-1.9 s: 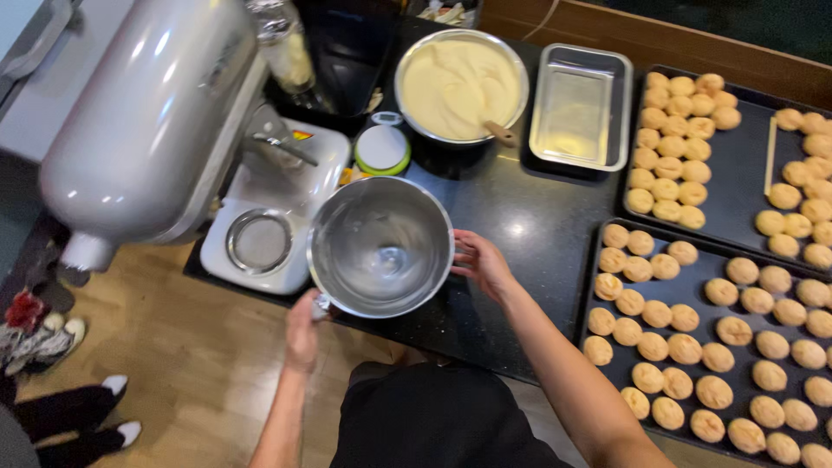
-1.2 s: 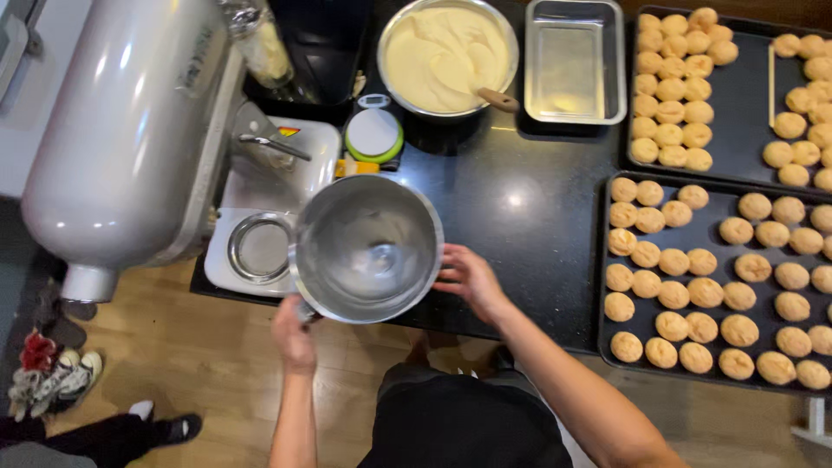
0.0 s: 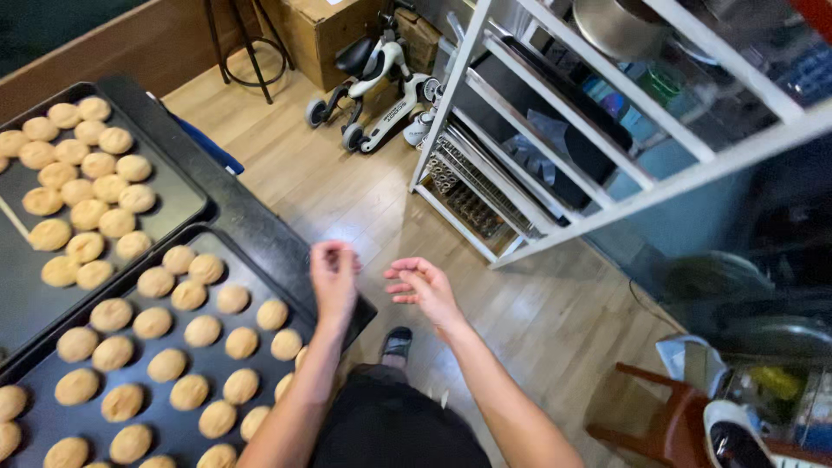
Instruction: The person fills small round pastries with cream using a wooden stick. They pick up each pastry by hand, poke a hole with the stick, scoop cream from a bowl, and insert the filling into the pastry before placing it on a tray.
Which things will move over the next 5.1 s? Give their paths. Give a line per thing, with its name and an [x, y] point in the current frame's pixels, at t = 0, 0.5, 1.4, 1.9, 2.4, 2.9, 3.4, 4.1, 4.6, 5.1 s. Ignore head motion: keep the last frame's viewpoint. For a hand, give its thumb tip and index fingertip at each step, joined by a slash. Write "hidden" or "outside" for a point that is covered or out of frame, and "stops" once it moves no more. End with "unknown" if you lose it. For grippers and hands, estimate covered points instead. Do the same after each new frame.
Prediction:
left hand: [347, 247]/[342, 247] [310, 141]/[303, 143] [6, 61]/[1, 73] outside outside outside outside outside outside outside
right hand: [403, 270]/[395, 265] [400, 133]/[393, 137] outside outside outside outside outside outside outside outside

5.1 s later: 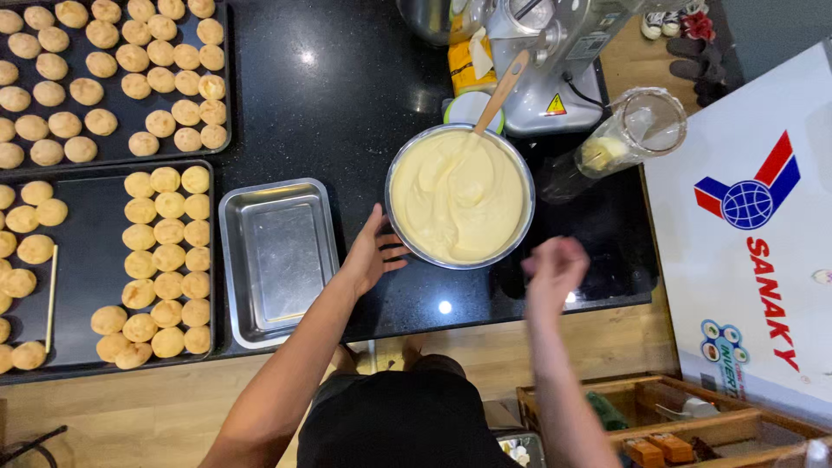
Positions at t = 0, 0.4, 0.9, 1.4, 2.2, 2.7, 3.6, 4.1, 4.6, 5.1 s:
steel bowl of cream with spatula: [459, 196] [459, 215] stops
tall clear cup with piping bag: [618, 140] [624, 130] [601, 276] [399, 320] [305, 345] stops
wooden stick: [52, 299] [52, 299] [52, 299] [52, 299] [121, 298] [156, 275] [25, 258] [40, 260] [69, 246] [115, 254]
small round pastry: [29, 355] [29, 355] [29, 355] [29, 355] [29, 355] [26, 342] outside outside outside outside
left hand: [377, 205]/[393, 215] [274, 297]/[281, 295] [215, 311]/[209, 307] [69, 327]/[54, 321] [15, 355]/[19, 351] [56, 330]/[38, 317] outside outside outside outside
right hand: [550, 244]/[564, 239] [602, 145]/[686, 126] [585, 288]/[663, 302] [399, 317]/[460, 332] [37, 328]/[55, 324] [65, 291]/[69, 301] outside outside outside outside

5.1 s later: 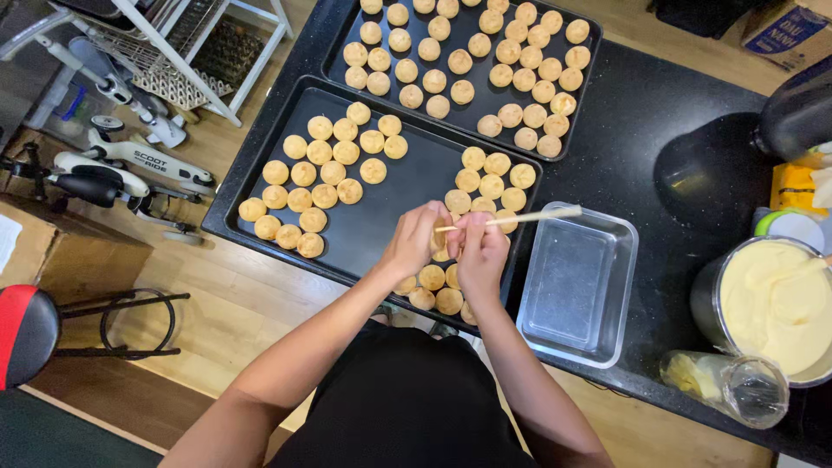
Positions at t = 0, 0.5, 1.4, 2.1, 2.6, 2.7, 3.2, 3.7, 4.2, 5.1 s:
wooden stick: [507, 220] [513, 218] [514, 221] [509, 194] [521, 215] [519, 214] [535, 214] [534, 198] [512, 187] [549, 221]
small round pastry: [438, 238] [416, 236] stops
small round pastry: [350, 191] [350, 191] hidden [445, 209] [449, 214] [451, 214] [427, 207] stops
small round pastry: [373, 170] [373, 170] [373, 170] [373, 170] [373, 170] [373, 170] [373, 170] [403, 189] [446, 191] [436, 182]
left hand: [432, 204]/[444, 226] [424, 204]/[407, 202] [393, 193]/[395, 199] [439, 181]/[452, 206] [442, 183]/[459, 208] [443, 183]/[458, 207] [439, 193]/[418, 188] [403, 161]/[411, 166] [442, 156]/[462, 179] [428, 154]/[421, 163]
right hand: [474, 215]/[458, 226] [488, 211]/[472, 224] [484, 215]/[472, 226] [464, 201]/[456, 211] [481, 206]/[467, 214] [483, 204]/[469, 212] [503, 200]/[489, 210] [497, 185]/[484, 195] [468, 172]/[462, 181] [520, 205]/[503, 214]

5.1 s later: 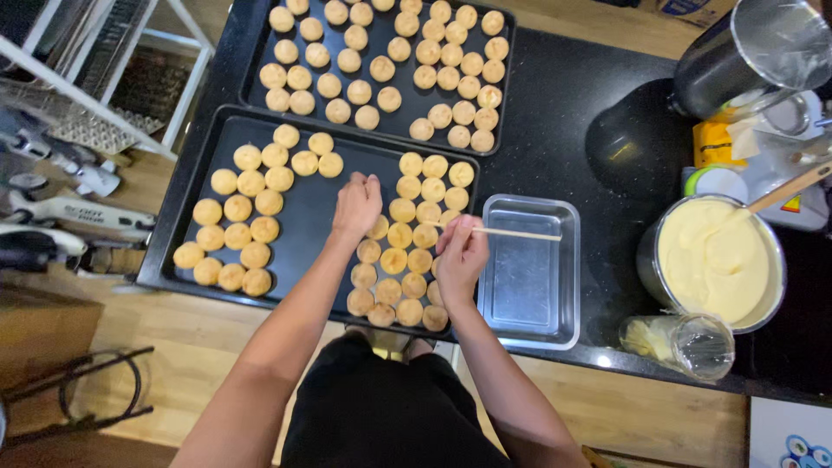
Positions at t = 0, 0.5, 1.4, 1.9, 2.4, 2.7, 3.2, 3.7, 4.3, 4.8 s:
wooden stick: [495, 231] [492, 216] [456, 178] [490, 205] [507, 203] [490, 173] [498, 190] [507, 199] [505, 157] [458, 161]
small round pastry: [330, 165] [338, 156] [395, 201] [424, 218] [431, 209] [424, 206] [405, 181] [388, 160] stops
small round pastry: [321, 143] [321, 143] [321, 143] [321, 143] [321, 143] [321, 143] [321, 143] [321, 143] [375, 161] [388, 178]
left hand: [373, 176]/[368, 184] [361, 170]/[346, 142] [380, 169]/[406, 187] [409, 184]/[435, 202] [421, 175]/[438, 198] [416, 174]/[429, 195] [393, 150]/[400, 170] [377, 149]/[356, 132] [357, 137]/[380, 148] [372, 138]/[396, 172]
right hand: [464, 220]/[450, 230] [459, 203]/[449, 215] [414, 177]/[408, 185] [444, 202]/[439, 209] [451, 195]/[444, 206] [445, 181]/[433, 199] [468, 173]/[451, 184] [473, 189]/[460, 200] [445, 146]/[427, 160] [408, 154]/[401, 166]

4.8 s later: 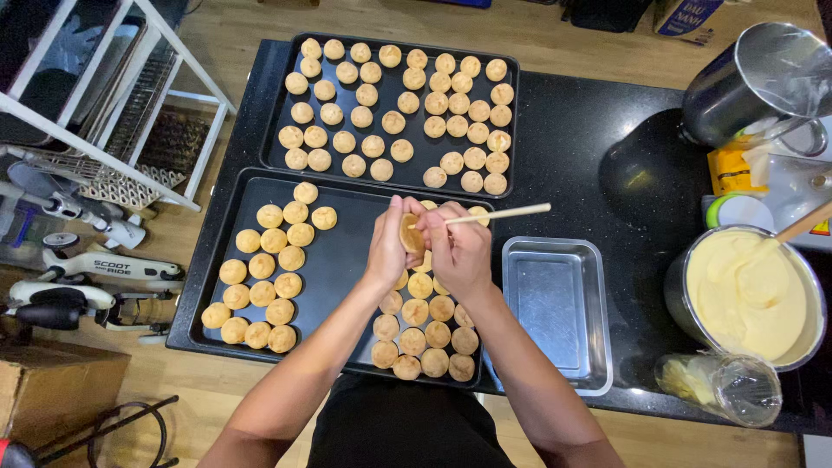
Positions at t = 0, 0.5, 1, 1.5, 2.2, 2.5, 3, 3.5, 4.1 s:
wooden stick: [481, 217] [496, 209] [483, 215] [478, 230] [519, 239] [479, 218] [458, 235] [488, 246] [471, 225]
small round pastry: [411, 234] [429, 249] [422, 249] [397, 218] [408, 205] stops
small round pastry: [324, 217] [324, 217] [324, 217] [324, 217] [353, 230] [367, 236] [397, 247] [412, 260] [414, 276]
left hand: [393, 195]/[419, 226] [424, 218]/[437, 243] [411, 219]/[424, 239] [398, 213]/[407, 232] [363, 200]/[344, 183] [373, 227]/[372, 224] [377, 214]/[410, 234] [396, 224]/[419, 250] [398, 240]/[415, 255]
right hand: [431, 213]/[424, 224] [457, 214]/[444, 235] [451, 216]/[437, 237] [454, 222]/[438, 231] [487, 232]/[473, 243] [441, 219]/[431, 232] [412, 233]/[407, 244] [441, 242]/[427, 254] [433, 239]/[424, 260]

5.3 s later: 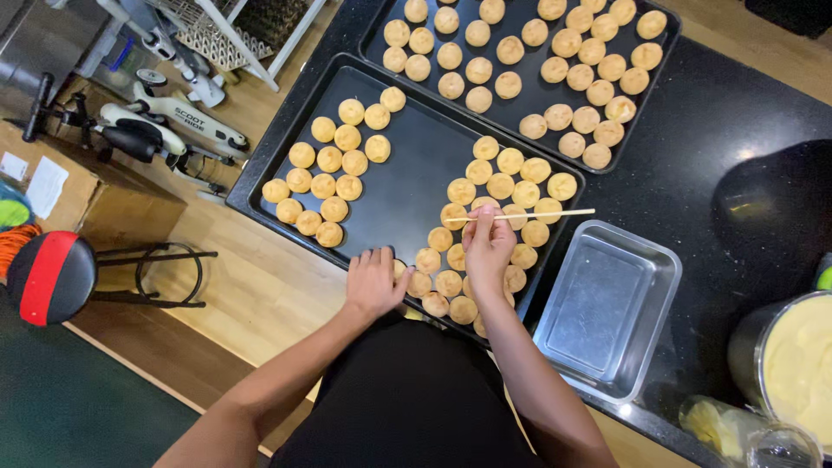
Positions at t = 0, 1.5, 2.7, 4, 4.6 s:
wooden stick: [520, 216] [530, 197] [559, 215] [548, 213] [553, 191]
small round pastry: [397, 270] [396, 288] stops
small round pastry: [334, 209] [434, 201] [445, 217] [462, 226] [468, 225]
small round pastry: [329, 234] [426, 242] [435, 258] [446, 263] [454, 258]
left hand: [411, 267]/[387, 257] [407, 177]/[444, 180] [427, 192]/[459, 201] [455, 198]/[472, 223] [467, 191]/[481, 214]
right hand: [487, 207]/[470, 220] [467, 193]/[455, 204] [496, 204]/[482, 211] [491, 209]/[479, 218] [500, 190]/[486, 203]

